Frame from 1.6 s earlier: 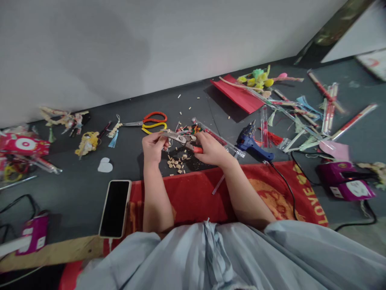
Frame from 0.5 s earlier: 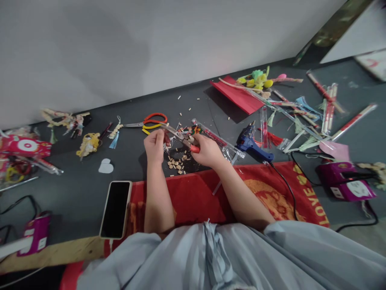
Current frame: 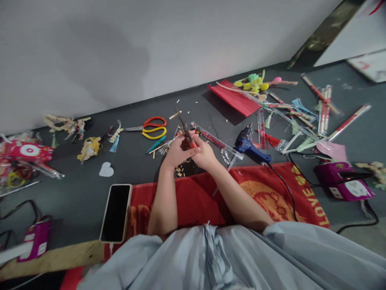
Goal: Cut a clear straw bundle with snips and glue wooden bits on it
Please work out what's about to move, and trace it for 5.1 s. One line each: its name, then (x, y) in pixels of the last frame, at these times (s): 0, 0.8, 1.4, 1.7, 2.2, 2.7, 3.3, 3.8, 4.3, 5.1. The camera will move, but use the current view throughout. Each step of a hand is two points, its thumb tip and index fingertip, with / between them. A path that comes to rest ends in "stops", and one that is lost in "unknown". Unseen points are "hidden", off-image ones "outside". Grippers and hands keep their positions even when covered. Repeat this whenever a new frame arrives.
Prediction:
red-handled metal snips: (186, 134) (185, 135) (184, 133) (182, 133) (178, 132) (177, 138) (175, 143) stops
short thin wooden stick: (175, 115) (172, 118) (171, 117) (168, 118) (164, 120) (159, 123) (154, 132) (154, 134) stops
left hand: (201, 150)/(197, 134) (200, 150)/(195, 141) (199, 149)/(194, 138) (196, 147)/(192, 137) (194, 143)/(190, 137) (171, 141)/(172, 129) (158, 135)/(158, 134) (158, 134)/(160, 135) (158, 136)/(160, 136) (159, 137)/(161, 140)

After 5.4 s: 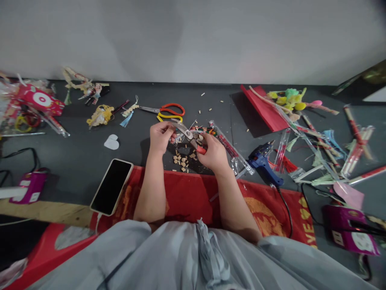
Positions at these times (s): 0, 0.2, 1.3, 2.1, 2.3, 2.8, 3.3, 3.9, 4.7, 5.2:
left hand: (176, 124)/(176, 130) (177, 124)/(176, 131) (178, 122)/(181, 130) (180, 127)/(174, 136) (180, 128)/(175, 136) (178, 127)/(172, 138) (179, 123)/(181, 130) (180, 127)/(176, 136) (180, 124)/(176, 135) (178, 123)/(181, 132)

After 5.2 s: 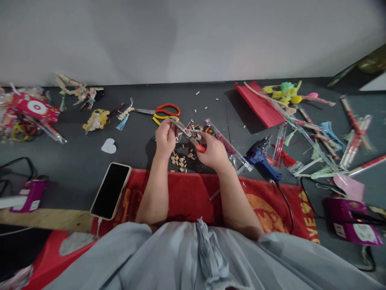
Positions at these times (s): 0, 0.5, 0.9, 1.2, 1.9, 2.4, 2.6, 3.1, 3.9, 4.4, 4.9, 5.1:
short thin wooden stick: (173, 118) (171, 121) (170, 124) (170, 125) (172, 122) (171, 125) (170, 126) (172, 121) (170, 124) (172, 122) (177, 112) (176, 115)
left hand: (173, 124)/(176, 132) (173, 123)/(177, 133) (175, 125)/(174, 136) (175, 126)/(174, 136) (174, 123)/(173, 135) (177, 126)/(172, 138) (177, 129)/(171, 137) (176, 122)/(176, 131) (177, 128)/(174, 135) (178, 126)/(176, 133) (184, 128)/(180, 139) (179, 124)/(177, 135)
right hand: (199, 150)/(197, 136) (199, 150)/(197, 135) (199, 151)/(196, 135) (199, 151)/(196, 136) (201, 151)/(197, 140) (200, 151)/(197, 135) (200, 151)/(197, 136) (200, 149)/(199, 134) (199, 151)/(196, 136) (202, 151)/(198, 136) (203, 147)/(200, 143) (203, 147)/(202, 143)

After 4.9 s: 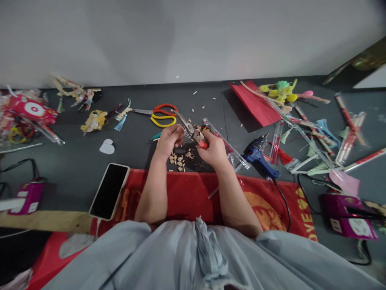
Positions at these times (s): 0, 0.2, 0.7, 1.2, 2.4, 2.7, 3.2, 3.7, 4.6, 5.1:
red-handled metal snips: (192, 131) (191, 132) (187, 135) (187, 132) (188, 135) (188, 136) (190, 133) (189, 136) (185, 137) (186, 137)
short thin wooden stick: (174, 112) (173, 115) (166, 121) (166, 117) (170, 120) (170, 121) (171, 119) (170, 120) (166, 122) (165, 122)
left hand: (181, 128)/(178, 138) (176, 124)/(174, 135) (169, 118)/(169, 126) (168, 118)/(169, 123) (170, 125)/(174, 126) (171, 126)/(173, 133) (158, 119)/(172, 125) (168, 122)/(170, 131) (166, 123)/(164, 135) (165, 122)/(167, 132)
right hand: (200, 147)/(198, 142) (201, 146)/(199, 142) (199, 147)/(199, 142) (199, 145)/(199, 138) (198, 149)/(197, 138) (199, 150)/(196, 138) (198, 149)/(196, 143) (197, 151)/(194, 139) stops

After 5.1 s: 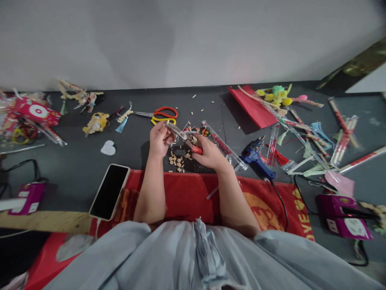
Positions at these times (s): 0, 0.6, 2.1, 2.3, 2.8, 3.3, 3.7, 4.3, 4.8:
red-handled metal snips: (185, 139) (186, 139) (198, 128) (196, 128) (193, 130) (191, 128) (187, 133) stops
short thin wooden stick: (165, 123) (166, 123) (191, 99) (188, 100) (184, 102) (178, 107) (169, 115) (168, 120) (169, 119)
left hand: (166, 124)/(167, 134) (166, 124)/(168, 135) (208, 142)/(205, 130) (203, 140)/(202, 131) (202, 142)/(200, 132) (189, 131)/(190, 122) (168, 120)/(167, 118) (167, 121)/(167, 123) (168, 120)/(167, 124)
right hand: (195, 154)/(191, 142) (196, 154)/(192, 143) (195, 141)/(192, 134) (193, 142)/(191, 133) (193, 143)/(191, 140) (195, 145)/(194, 139) (193, 148)/(193, 140) (195, 150)/(195, 136) (195, 150)/(193, 136)

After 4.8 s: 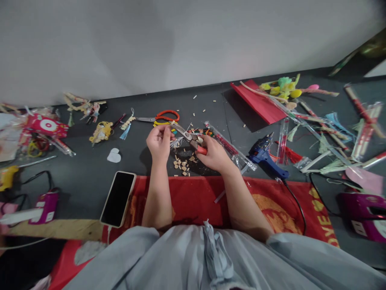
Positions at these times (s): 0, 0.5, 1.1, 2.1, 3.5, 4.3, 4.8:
red-handled metal snips: (190, 139) (190, 139) (189, 140) (190, 141) (196, 126) (195, 127) (190, 134)
short thin wooden stick: (170, 124) (170, 124) (168, 125) (168, 125) (188, 104) (185, 107) (174, 117)
left hand: (169, 125)/(169, 129) (168, 127)/(169, 129) (167, 128)/(170, 128) (168, 128)/(171, 129) (209, 147)/(205, 135) (208, 147)/(205, 138) (174, 127)/(178, 123)
right hand: (199, 153)/(197, 138) (197, 153)/(196, 143) (197, 153)/(197, 148) (195, 154)/(200, 150) (194, 146)/(191, 142) (195, 147)/(191, 140) (199, 150)/(198, 138)

